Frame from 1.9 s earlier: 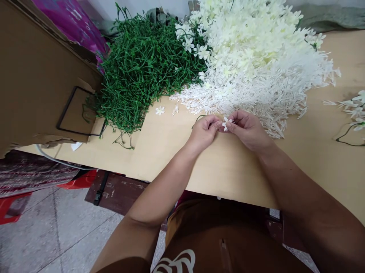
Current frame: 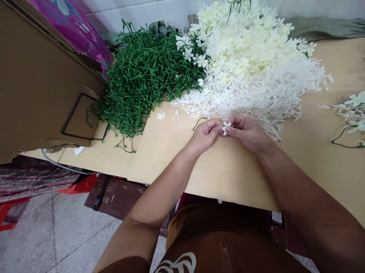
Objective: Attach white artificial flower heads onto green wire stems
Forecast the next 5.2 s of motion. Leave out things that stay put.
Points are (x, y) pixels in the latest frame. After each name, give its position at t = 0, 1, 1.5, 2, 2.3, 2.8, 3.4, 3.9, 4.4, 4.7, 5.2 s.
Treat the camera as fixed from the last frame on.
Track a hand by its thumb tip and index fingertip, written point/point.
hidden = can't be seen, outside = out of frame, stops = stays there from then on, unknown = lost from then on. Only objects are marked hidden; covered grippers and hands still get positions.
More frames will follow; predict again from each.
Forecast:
forked green wire stem: (200, 119) (219, 113) (206, 138) (231, 158) stops
white flower head: (226, 128) (253, 114) (200, 164) (251, 179) stops
white flower head: hidden hidden hidden hidden hidden hidden (218, 111) (222, 115) (227, 117) stops
left hand: (232, 125)/(222, 133) (224, 125)/(221, 111) (217, 127)/(214, 130) (224, 125)/(227, 124) (222, 121)/(227, 120) (222, 120)/(224, 121) (218, 107)/(213, 109) (225, 112)/(218, 112) (232, 115)/(226, 114) (234, 117)/(228, 116) (235, 118)/(228, 117)
right hand: (224, 131)/(229, 129) (255, 112)/(256, 112) (231, 126)/(231, 129) (240, 117)/(236, 119) (245, 112)/(242, 113) (237, 116)/(241, 118) (227, 123)/(228, 124) (227, 123)/(228, 123) (230, 119)/(230, 121) (232, 117)/(233, 119) (232, 116)/(233, 120)

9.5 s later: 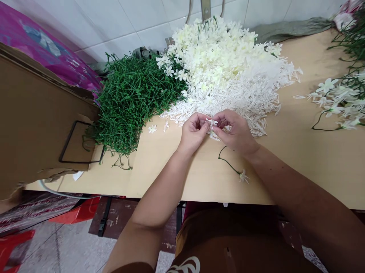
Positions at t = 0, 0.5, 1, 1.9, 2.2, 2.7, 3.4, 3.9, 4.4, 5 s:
forked green wire stem: (223, 159) (223, 159) (221, 149) (214, 137) (212, 139) (211, 142) (207, 144) (211, 140) stops
white flower head: (244, 177) (244, 177) (249, 159) (239, 136) (235, 141) (229, 148) (225, 153) (232, 143) (229, 144) (228, 150)
white flower head: (212, 124) (235, 108) (231, 112) (217, 119) (217, 123) (214, 126) (212, 129) (215, 125) stops
left hand: (218, 122)/(209, 121) (219, 132)/(215, 133) (223, 133)/(222, 134) (217, 122)/(212, 127) (218, 120)/(210, 128) (216, 122)/(209, 129) (214, 127)/(208, 131) (218, 122)/(212, 131) (216, 121)/(213, 128) (217, 120)/(210, 132)
right hand: (213, 127)/(213, 124) (228, 106)/(236, 107) (224, 112)/(233, 112) (218, 120)/(224, 121) (212, 127)/(221, 124) (209, 130)/(219, 128) (206, 134)/(218, 130) (210, 129)/(220, 126) (214, 126)/(218, 123) (209, 131)/(217, 126)

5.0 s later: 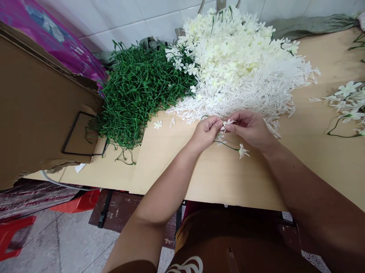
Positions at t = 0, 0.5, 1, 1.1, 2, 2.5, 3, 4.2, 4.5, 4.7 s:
forked green wire stem: (221, 142) (221, 143) (218, 143) (218, 144) (223, 144) (224, 114) outside hidden hidden hidden
white flower head: (243, 152) (243, 154) (234, 157) (235, 157) (241, 149) (228, 149) hidden hidden hidden hidden
white flower head: (226, 125) (228, 125) (225, 127) (225, 127) (224, 129) (251, 110) hidden hidden hidden hidden
left hand: (230, 119)/(219, 131) (230, 120)/(219, 132) (232, 123)/(219, 131) (232, 122)/(219, 131) (233, 125)/(217, 136) (216, 107)/(216, 121) (206, 109)/(207, 112) (219, 118)/(222, 113) (226, 121)/(230, 117) (236, 121)/(238, 117)
right hand: (221, 130)/(228, 125) (225, 129)/(230, 128) (218, 132)/(229, 129) (219, 132)/(229, 128) (219, 132)/(228, 130) (243, 110)/(256, 113) (309, 113)/(301, 111) (242, 111)/(245, 106) (249, 105)/(251, 105) (255, 101)/(258, 103)

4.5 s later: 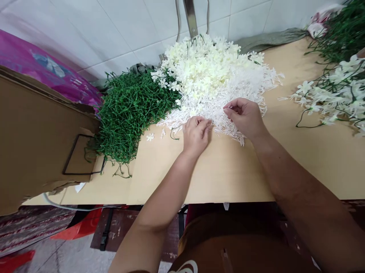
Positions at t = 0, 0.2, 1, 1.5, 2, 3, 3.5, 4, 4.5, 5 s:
white flower head: hidden hidden (202, 118) (205, 119) (207, 123) (206, 120) (207, 121) (207, 121) stops
left hand: (209, 126)/(212, 122) (218, 125)/(220, 122) (199, 116)/(197, 117) (204, 119)/(201, 122) (207, 121)/(205, 123) (207, 119)/(204, 120) (211, 120)/(207, 122) (209, 120)/(206, 123) (212, 121)/(208, 121) (215, 121)/(208, 121)
right hand: (224, 111)/(225, 111) (228, 106)/(230, 108) (210, 122)/(212, 122) (211, 120)/(213, 121) (211, 123)/(211, 125) (217, 115)/(217, 116) (213, 120)/(214, 122) (214, 121)/(215, 124) (213, 121)/(215, 121) (206, 123)/(214, 122)

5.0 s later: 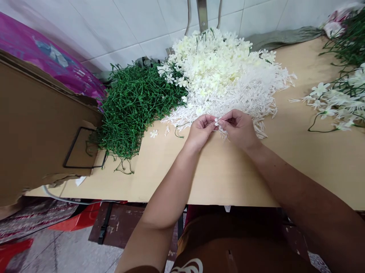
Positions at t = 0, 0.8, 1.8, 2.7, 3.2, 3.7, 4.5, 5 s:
white flower head: (217, 123) (217, 122) (209, 135) (225, 121) (221, 123) (219, 124) (217, 127) (216, 130)
short green wire stem: (176, 132) (176, 132) (185, 124) (220, 125) (217, 126) (214, 129) (206, 140) (206, 142)
left hand: (223, 121)/(216, 120) (221, 120)/(213, 118) (186, 125)/(188, 122) (222, 128)/(220, 135) (218, 129)/(218, 134) (220, 125)/(216, 135) (221, 127)/(215, 134) (225, 129)/(214, 137)
right hand: (214, 122)/(222, 122) (213, 127)/(220, 123) (204, 139)/(212, 136) (224, 119)/(227, 119) (222, 122)/(225, 124) (219, 124)/(222, 125) (213, 131)/(220, 127) (211, 135)/(220, 130)

